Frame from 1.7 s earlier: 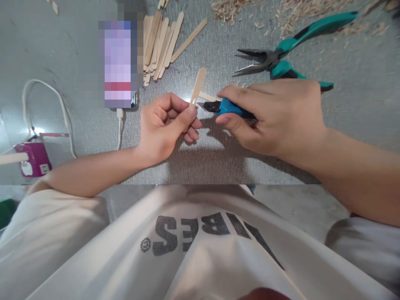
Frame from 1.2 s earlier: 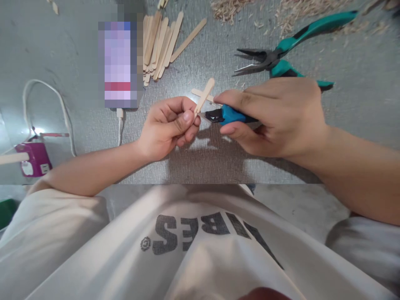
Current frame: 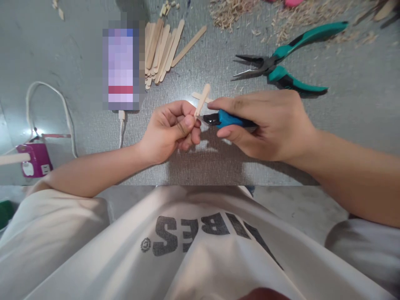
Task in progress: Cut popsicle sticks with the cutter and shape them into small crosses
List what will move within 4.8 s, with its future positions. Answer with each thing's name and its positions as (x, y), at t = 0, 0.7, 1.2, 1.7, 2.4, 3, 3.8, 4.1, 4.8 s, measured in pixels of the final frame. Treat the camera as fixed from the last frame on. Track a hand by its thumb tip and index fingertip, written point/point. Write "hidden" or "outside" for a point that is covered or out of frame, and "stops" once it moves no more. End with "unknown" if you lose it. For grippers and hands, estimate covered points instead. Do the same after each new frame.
blue utility knife: (229, 119) (232, 115) (228, 125) (226, 122) (231, 113) (227, 123) (241, 133) (219, 145) (234, 121)
wooden popsicle stick: (200, 107) (201, 103) (201, 116) (197, 111) (196, 104) (199, 113) (198, 107) (185, 119) (205, 107)
left hand: (212, 108)/(190, 125) (212, 107)/(189, 125) (214, 123)/(185, 131) (207, 110)/(186, 128) (208, 104)/(190, 124) (209, 129)/(186, 131) (192, 99)/(200, 112) (215, 140)/(202, 132) (223, 132)/(204, 132)
right hand: (214, 136)/(199, 111) (215, 130)/(202, 112) (212, 145)/(200, 125) (210, 138)/(200, 113) (215, 130)/(204, 106) (212, 138)/(198, 115) (217, 123)/(213, 121) (205, 135)/(208, 140) (213, 143)/(229, 126)

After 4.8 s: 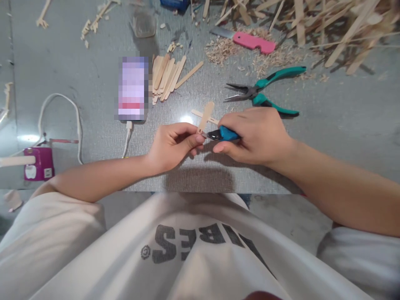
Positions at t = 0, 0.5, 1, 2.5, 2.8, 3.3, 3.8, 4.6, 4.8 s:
blue utility knife: (227, 134) (226, 135) (222, 141) (226, 135) (226, 138) (223, 143) stops
wooden popsicle stick: (204, 122) (205, 124) (203, 132) (209, 124) (210, 127) (209, 134) (211, 136) (208, 134) (209, 132)
left hand: (219, 142)/(202, 143) (222, 144)/(201, 149) (205, 143)/(197, 156) (217, 140)/(198, 146) (217, 141)/(198, 150) (216, 149)/(194, 160) (219, 152)/(194, 161) (212, 149)/(192, 160) (221, 148)/(194, 157)
right hand: (210, 152)/(224, 139) (203, 152)/(223, 137) (203, 144)/(216, 143) (207, 141)/(219, 136) (206, 142)/(217, 139) (201, 151)/(213, 143) (203, 153)/(213, 145) (203, 153)/(212, 144) (200, 153)/(212, 140)

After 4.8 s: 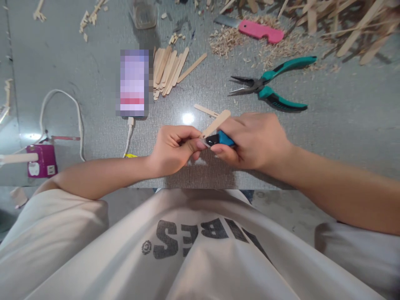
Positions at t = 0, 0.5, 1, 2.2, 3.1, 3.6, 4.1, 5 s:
blue utility knife: (225, 139) (229, 132) (228, 128) (228, 128) (228, 133) (229, 130) (228, 134) (230, 133)
wooden popsicle stick: (213, 127) (212, 116) (208, 110) (206, 110) (208, 118) (210, 114) stops
left hand: (226, 143)/(198, 153) (225, 134)/(203, 143) (220, 128)/(202, 138) (222, 134)/(202, 141) (226, 147)/(203, 150) (227, 140)/(205, 144) (227, 150)/(200, 159) (225, 142)/(202, 146)
right hand: (204, 148)/(215, 136) (208, 145)/(221, 130) (206, 134)/(219, 132) (208, 133)/(219, 133) (211, 141)/(218, 137) (207, 137)/(220, 134) (211, 145)/(216, 138) (211, 142)/(222, 136)

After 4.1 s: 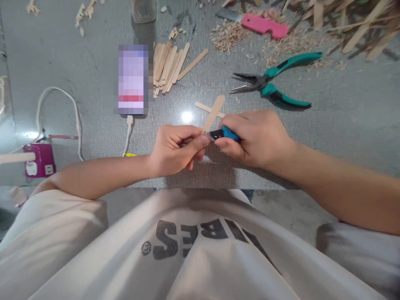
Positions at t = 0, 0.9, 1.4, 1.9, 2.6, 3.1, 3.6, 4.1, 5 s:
wooden popsicle stick: (212, 116) (214, 115) (217, 117) (215, 129) (219, 126) (211, 111) (211, 115) (212, 114) (210, 112)
left hand: (230, 150)/(201, 158) (227, 142)/(203, 146) (231, 138)/(191, 141) (231, 158)/(188, 151) (228, 155)/(192, 147) (224, 136)/(186, 136) (223, 144)/(190, 140) (228, 139)/(192, 139) (231, 132)/(192, 138)
right hand: (212, 144)/(217, 137) (212, 142)/(223, 135) (212, 140)/(227, 138) (206, 150)/(226, 145) (214, 148)/(221, 141) (218, 142)/(223, 136) (214, 142)/(220, 135) (215, 146)/(219, 137) (211, 135)/(222, 128)

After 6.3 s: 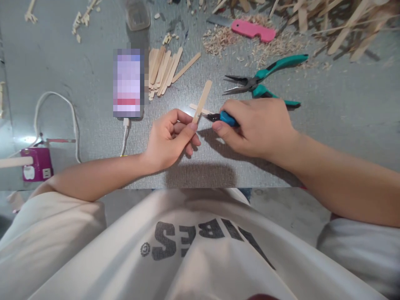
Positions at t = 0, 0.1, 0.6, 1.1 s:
wooden popsicle stick: (201, 105) (201, 105) (204, 104) (211, 110)
right hand: (208, 124)/(219, 124) (207, 124)/(217, 125) (204, 129)/(217, 125) (207, 134)/(216, 130)

